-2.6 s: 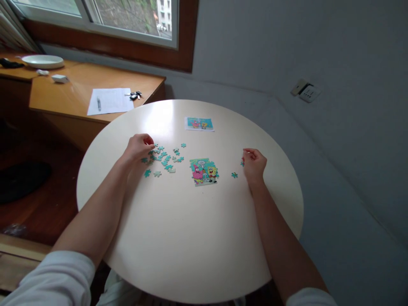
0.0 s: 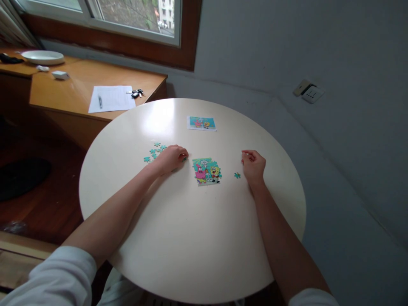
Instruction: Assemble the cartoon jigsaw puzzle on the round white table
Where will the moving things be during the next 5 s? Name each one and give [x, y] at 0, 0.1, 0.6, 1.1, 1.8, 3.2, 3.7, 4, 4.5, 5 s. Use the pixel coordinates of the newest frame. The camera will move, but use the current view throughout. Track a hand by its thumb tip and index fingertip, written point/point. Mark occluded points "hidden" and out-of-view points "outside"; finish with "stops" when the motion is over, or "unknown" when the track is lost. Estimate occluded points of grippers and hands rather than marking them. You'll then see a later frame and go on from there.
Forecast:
turquoise jigsaw piece: [186, 156] [186, 156] [186, 157] [186, 157] [196, 156] [217, 161] [219, 165] stops
left hand: [183, 157]/[188, 159] [183, 158]/[188, 159] [186, 158]/[185, 156] [185, 159]/[184, 157] [195, 155]/[195, 155] [209, 192]/[214, 172] stops
right hand: [243, 152]/[242, 152] [243, 153]/[242, 152] [242, 152]/[241, 152] [242, 153]/[241, 152] [225, 153]/[221, 152] [218, 158]/[216, 157] [219, 160]/[217, 162] stops

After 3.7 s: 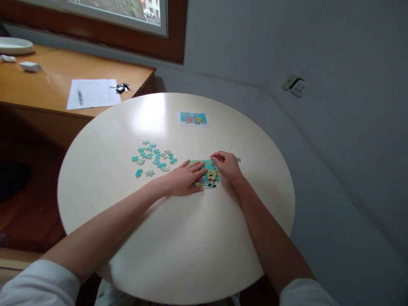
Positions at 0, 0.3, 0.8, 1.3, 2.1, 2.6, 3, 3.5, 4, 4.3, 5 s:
partly assembled cartoon jigsaw puzzle: [205, 174] [205, 174] [205, 174] [205, 174] [205, 174] [205, 174] [203, 173] [197, 163] stops
right hand: [211, 157]/[209, 159] [212, 157]/[209, 159] [212, 157]/[209, 157] [211, 158]/[208, 159] [212, 159]/[210, 159] [214, 157]/[211, 158] [217, 159]/[211, 161] [219, 157]/[213, 158] [234, 153]/[231, 160] [252, 151]/[247, 157] [249, 154]/[246, 159]

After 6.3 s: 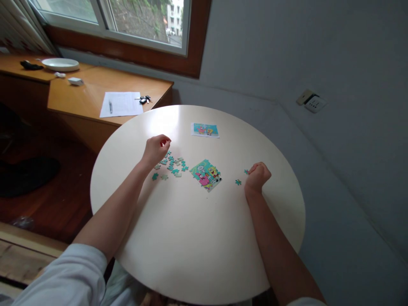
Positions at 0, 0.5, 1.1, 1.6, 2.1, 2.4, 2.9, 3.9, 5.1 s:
left hand: [169, 142]/[172, 143] [163, 142]/[162, 146] [167, 155]/[164, 154] [175, 150]/[174, 154] [182, 159]/[180, 158] [181, 159]/[181, 158] [177, 153]/[180, 155] [171, 151]/[169, 153] [165, 153]/[161, 154]

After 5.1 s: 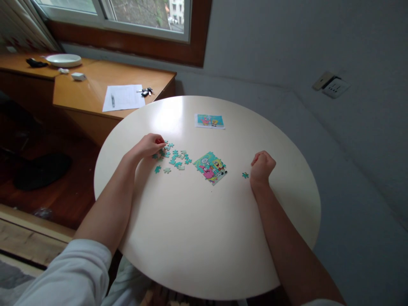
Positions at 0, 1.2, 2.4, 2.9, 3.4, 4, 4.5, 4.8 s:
pale green jigsaw piece: hidden hidden [158, 160] [157, 161] [160, 160] [172, 158] [195, 168] [199, 168]
left hand: [168, 146]/[164, 148] [172, 141]/[163, 147] [160, 163]/[161, 161] [160, 164]/[160, 161] [163, 161]/[161, 162] [175, 161]/[174, 159] [197, 168]/[189, 171] [200, 170]/[196, 170]
right hand: [259, 157]/[255, 161] [258, 157]/[253, 161] [253, 159]/[249, 162] [250, 159]/[246, 163] [244, 157]/[240, 162] [228, 164]/[224, 167] [194, 170]/[193, 166] [198, 169]/[198, 167]

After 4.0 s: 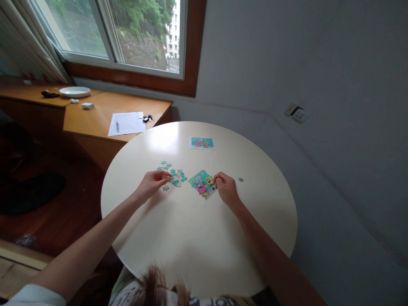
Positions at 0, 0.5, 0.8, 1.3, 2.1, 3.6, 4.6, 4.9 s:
pale green jigsaw piece: [171, 177] [190, 185] [194, 185] [200, 185] [221, 182] [202, 164] [194, 168] [194, 168]
left hand: [173, 179]/[172, 177] [191, 185]/[185, 187] [194, 187]/[191, 186] [199, 189]/[197, 188] [194, 198]/[198, 200] [174, 175]/[176, 177] [156, 167]/[158, 170] [153, 166]/[156, 168]
right hand: [218, 181]/[214, 184] [189, 186]/[189, 183] [192, 185]/[193, 184] [200, 186]/[204, 185] [219, 182]/[221, 180] [202, 164]/[201, 163] [194, 167]/[193, 167] [201, 171]/[198, 172]

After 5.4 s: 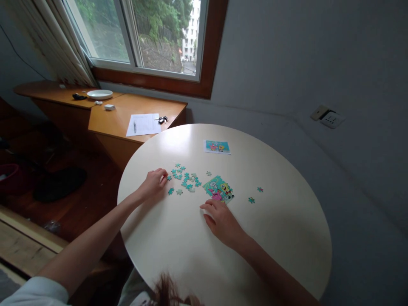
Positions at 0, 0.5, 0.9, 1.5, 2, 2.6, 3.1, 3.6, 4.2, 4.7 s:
partly assembled cartoon jigsaw puzzle: [218, 190] [218, 190] [218, 190] [218, 190] [218, 190] [220, 197] [221, 200] stops
pale green jigsaw piece: [179, 191] [179, 191] [179, 191] [201, 198] [226, 197] [235, 194] [232, 193] [232, 194] [232, 194] [237, 198]
left hand: [166, 177]/[168, 180] [171, 189]/[173, 187] [178, 192]/[179, 191] [197, 199]/[198, 199] [220, 195]/[220, 196] [226, 215]/[224, 197] [228, 222]/[225, 199] [227, 222]/[224, 200] [225, 224]/[224, 202] [218, 223]/[219, 202]
right hand: [207, 213]/[199, 209] [205, 221]/[194, 214] [204, 222]/[195, 215] [205, 210]/[200, 199] [227, 200]/[222, 197] [233, 191]/[233, 192] [230, 191]/[230, 191] [231, 192]/[229, 193] [230, 193]/[232, 195] [236, 203]/[233, 195]

